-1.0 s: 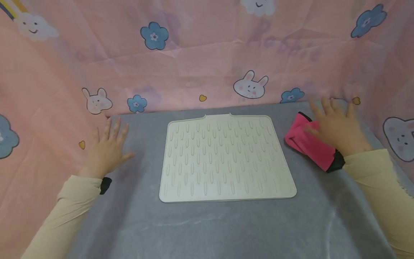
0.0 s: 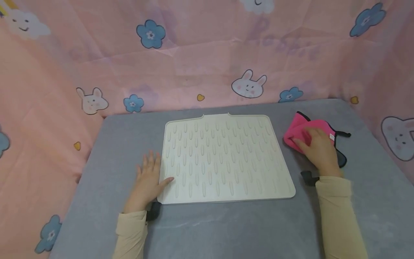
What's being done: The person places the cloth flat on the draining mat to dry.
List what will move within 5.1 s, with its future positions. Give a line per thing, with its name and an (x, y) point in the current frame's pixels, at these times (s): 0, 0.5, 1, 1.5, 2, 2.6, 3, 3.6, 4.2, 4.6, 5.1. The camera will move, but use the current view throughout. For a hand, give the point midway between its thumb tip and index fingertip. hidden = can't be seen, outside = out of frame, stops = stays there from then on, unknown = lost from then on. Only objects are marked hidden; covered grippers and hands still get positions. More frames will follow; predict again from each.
pink cloth with black trim: (313, 137) (312, 135) (313, 135) (313, 134) (311, 133) (300, 135) (294, 137) (288, 135) (283, 136) (278, 137) (272, 138)
right hand: (303, 135) (302, 136) (307, 142) (314, 140) (318, 135) (312, 133) (308, 132) (300, 132) (297, 132) (294, 132) (289, 133)

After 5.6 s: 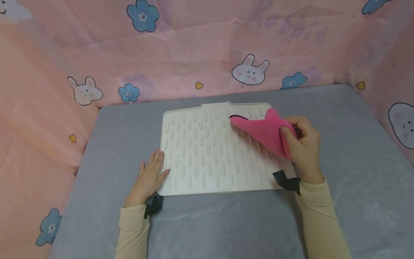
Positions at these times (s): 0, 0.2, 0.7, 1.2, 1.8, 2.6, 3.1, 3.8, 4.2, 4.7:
pink cloth with black trim: (268, 132) (265, 133) (257, 134) (249, 138) (243, 144) (239, 155) (234, 171) (233, 173) (234, 173) (226, 169)
right hand: (287, 125) (283, 125) (272, 129) (264, 133) (260, 136) (260, 136) (253, 153) (261, 149) (246, 138) (245, 146)

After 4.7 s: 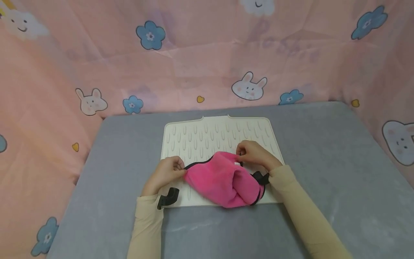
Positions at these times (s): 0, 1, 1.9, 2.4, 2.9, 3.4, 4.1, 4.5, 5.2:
pink cloth with black trim: (224, 180) (226, 173) (222, 168) (227, 168) (221, 170) (219, 171) (215, 165) (215, 161) (215, 165)
left hand: (191, 170) (195, 170) (189, 159) (193, 169) (188, 161) (188, 168) (181, 158) (178, 154) (188, 168)
right hand: (243, 157) (257, 144) (262, 139) (269, 138) (267, 145) (265, 155) (264, 154) (266, 145) (262, 159)

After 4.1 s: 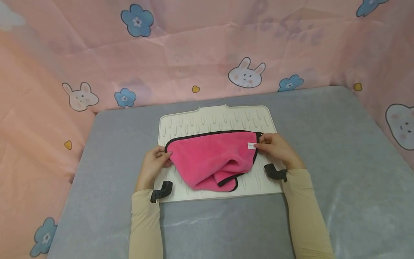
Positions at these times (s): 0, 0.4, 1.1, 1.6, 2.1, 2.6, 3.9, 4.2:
pink cloth with black trim: (213, 158) (213, 154) (213, 158) (213, 156) (213, 149) (212, 154) (214, 152) (215, 151)
left hand: (178, 153) (174, 148) (185, 162) (182, 158) (178, 148) (177, 156) (177, 150) (176, 146)
right hand: (263, 145) (265, 136) (261, 151) (263, 142) (264, 132) (259, 148) (262, 139) (266, 132)

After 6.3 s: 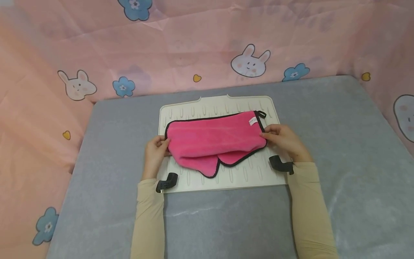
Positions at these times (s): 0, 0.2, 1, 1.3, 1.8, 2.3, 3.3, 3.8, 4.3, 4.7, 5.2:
left hand: (177, 140) (178, 147) (178, 143) (177, 141) (183, 150) (184, 155) (177, 147) (182, 162) (177, 160) (175, 152) (183, 160)
right hand: (266, 135) (267, 137) (270, 135) (270, 131) (270, 131) (265, 139) (272, 130) (269, 143) (270, 146) (271, 139) (269, 143)

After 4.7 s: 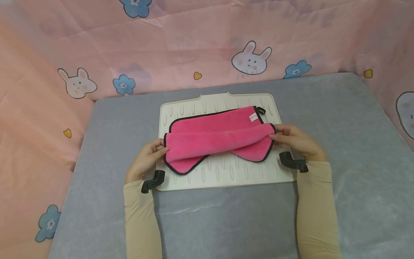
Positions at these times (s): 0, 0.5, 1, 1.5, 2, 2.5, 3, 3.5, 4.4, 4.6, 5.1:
left hand: (175, 150) (183, 158) (180, 157) (179, 152) (179, 159) (177, 163) (176, 155) (179, 140) (176, 135) (174, 132) (177, 128)
right hand: (272, 137) (269, 141) (269, 147) (271, 137) (271, 144) (276, 146) (274, 146) (268, 132) (270, 127) (268, 125) (264, 123)

